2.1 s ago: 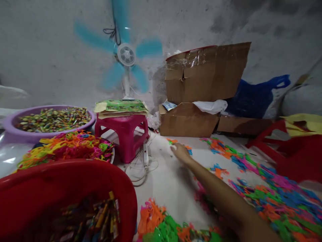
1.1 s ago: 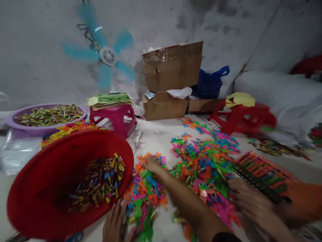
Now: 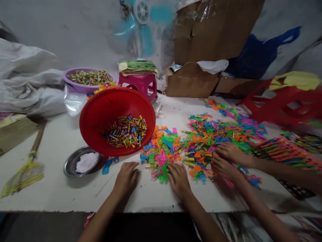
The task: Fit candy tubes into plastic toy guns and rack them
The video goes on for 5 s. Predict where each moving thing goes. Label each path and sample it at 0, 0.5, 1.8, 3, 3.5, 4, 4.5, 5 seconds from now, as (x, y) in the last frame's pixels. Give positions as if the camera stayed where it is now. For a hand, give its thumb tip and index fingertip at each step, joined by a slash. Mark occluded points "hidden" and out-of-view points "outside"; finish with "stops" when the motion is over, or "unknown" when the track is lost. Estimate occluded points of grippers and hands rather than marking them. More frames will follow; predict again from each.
handful of candy tubes: hidden hidden (119, 129) (131, 179) (137, 175) (138, 175) (141, 176) (129, 181)
green toy gun: hidden hidden hidden (160, 171) (158, 167) (155, 165) (153, 166) hidden
left hand: (137, 168)/(139, 163) (135, 173)/(134, 177) (127, 138)/(126, 127) (136, 174)/(137, 171) (144, 172)/(143, 171) (147, 172)/(147, 169) (151, 176)/(150, 171) (134, 173)/(133, 169)
right hand: (170, 173)/(167, 165) (187, 159)/(183, 155) (165, 176)/(154, 171) (137, 182)/(134, 178) (158, 166)/(162, 170) (154, 166)/(156, 172) (152, 167)/(151, 173) (150, 157)/(152, 153)

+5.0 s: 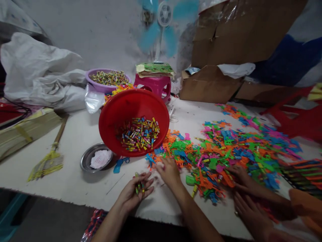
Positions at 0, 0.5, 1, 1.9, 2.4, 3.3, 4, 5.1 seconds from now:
handful of candy tubes: (139, 186) (141, 171) (141, 168) (144, 175) (143, 168) (140, 166) (147, 174) (144, 188)
orange toy gun: hidden (159, 186) (157, 178) (162, 175) (207, 161) hidden hidden hidden
green toy gun: hidden hidden hidden hidden hidden (146, 158) (155, 166) (156, 177)
left hand: (144, 178)/(143, 173) (150, 170)/(147, 166) (151, 166)/(149, 164) (154, 177)/(152, 172) (152, 169)/(150, 166) (151, 165)/(148, 168) (154, 174)/(154, 170) (152, 181)/(152, 186)
right hand: (161, 163)/(163, 159) (164, 163)/(166, 173) (159, 165)/(158, 165) (159, 165)/(161, 172) (202, 153)/(207, 157) (171, 176)/(164, 171) (159, 164)/(159, 168) (158, 180)/(158, 177)

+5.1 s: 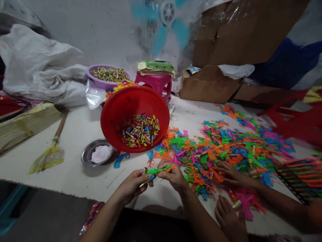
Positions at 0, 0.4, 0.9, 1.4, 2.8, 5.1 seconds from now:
handful of candy tubes: (145, 182) (146, 174) (140, 167) (139, 167) (141, 178) hidden
green toy gun: (156, 171) (157, 171) (190, 160) hidden hidden hidden
blue toy gun: hidden hidden hidden hidden (151, 164) (204, 158)
left hand: (153, 175)/(153, 180) (152, 173)/(151, 180) (149, 168)/(149, 171) (145, 166)/(146, 167) (146, 169)/(150, 173) (148, 167)/(146, 161)
right hand: (159, 174)/(158, 171) (159, 173)/(158, 172) (185, 158)/(187, 158) (179, 151)/(181, 150) (155, 161)/(156, 160) (197, 155)/(198, 163)

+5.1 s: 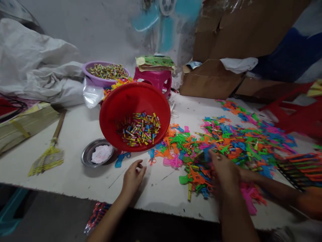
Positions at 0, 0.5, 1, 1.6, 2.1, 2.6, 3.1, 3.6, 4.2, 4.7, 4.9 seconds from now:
handful of candy tubes: hidden (137, 169) (145, 171) (152, 165) (165, 166) hidden hidden hidden hidden hidden hidden
orange toy gun: hidden (150, 170) (158, 162) (158, 163) (175, 166) (206, 158) hidden hidden hidden hidden hidden
handful of candy tubes: hidden hidden hidden hidden hidden hidden (133, 135) (159, 161) (152, 162) (151, 164) (151, 161)
left hand: (150, 166)/(148, 160) (146, 167)/(144, 166) (145, 167)/(145, 159) (152, 164)/(153, 162) (166, 163)/(166, 164) (150, 153)/(151, 148) (135, 139)/(137, 135) unknown
right hand: (200, 153)/(200, 160) (150, 169)/(147, 162) (156, 155)/(154, 161) (157, 157)/(158, 162) (173, 160)/(172, 163) (205, 151)/(206, 153) (195, 155)/(193, 150) (160, 172)/(163, 159) (159, 167)/(157, 163) (168, 154)/(169, 151) (171, 150)/(172, 156)

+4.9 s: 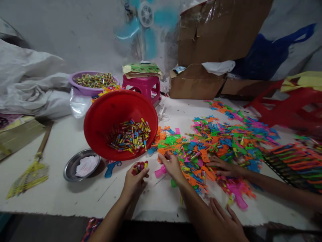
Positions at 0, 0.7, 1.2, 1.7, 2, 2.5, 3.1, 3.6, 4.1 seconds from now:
handful of candy tubes: (139, 167) (142, 174) (134, 170) (138, 168) (137, 166) (129, 168) (136, 174) (135, 173) (146, 178)
orange toy gun: (162, 156) (158, 167) (202, 149) hidden hidden hidden hidden hidden hidden
orange toy gun: hidden hidden hidden hidden (166, 140) (146, 166) (152, 167) (151, 166) (157, 165)
left hand: (149, 167)/(145, 167) (152, 174)/(151, 168) (147, 169)/(144, 167) (147, 167)/(144, 170) (146, 165)/(145, 167) (142, 165)/(138, 170) (147, 174)/(144, 168) (144, 174)/(143, 167) (153, 177)/(154, 171)
right hand: (159, 154)/(161, 160) (156, 166)/(159, 175) (192, 148)/(194, 151) (168, 149)/(170, 146) (170, 147)/(168, 147) (152, 174)/(149, 170) (148, 164)/(149, 171) (146, 163)/(147, 172) (153, 165)/(153, 175)

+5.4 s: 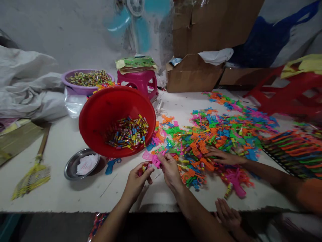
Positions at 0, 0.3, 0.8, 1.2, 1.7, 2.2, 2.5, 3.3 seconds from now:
handful of candy tubes: (146, 168) (145, 167) (138, 180) (137, 169) (140, 172) (147, 170) (147, 167) (136, 164)
pink toy gun: (154, 159) (154, 158) (148, 171) (153, 164) (155, 166) (177, 153) (188, 145) (188, 145)
green toy gun: hidden hidden hidden hidden hidden (159, 153) (156, 156) (148, 166)
left hand: (154, 167)/(153, 164) (154, 168)/(152, 165) (144, 168)/(142, 174) (149, 167)/(148, 165) (152, 172)/(150, 167) (153, 168)/(152, 164) (148, 165)/(147, 163) (145, 161)/(141, 168)
right hand: (160, 154)/(162, 160) (159, 153)/(163, 162) (153, 168)/(151, 165) (155, 158)/(156, 162) (155, 161)/(158, 167) (181, 149)/(185, 151) (156, 157)/(155, 149) (156, 153)/(152, 149)

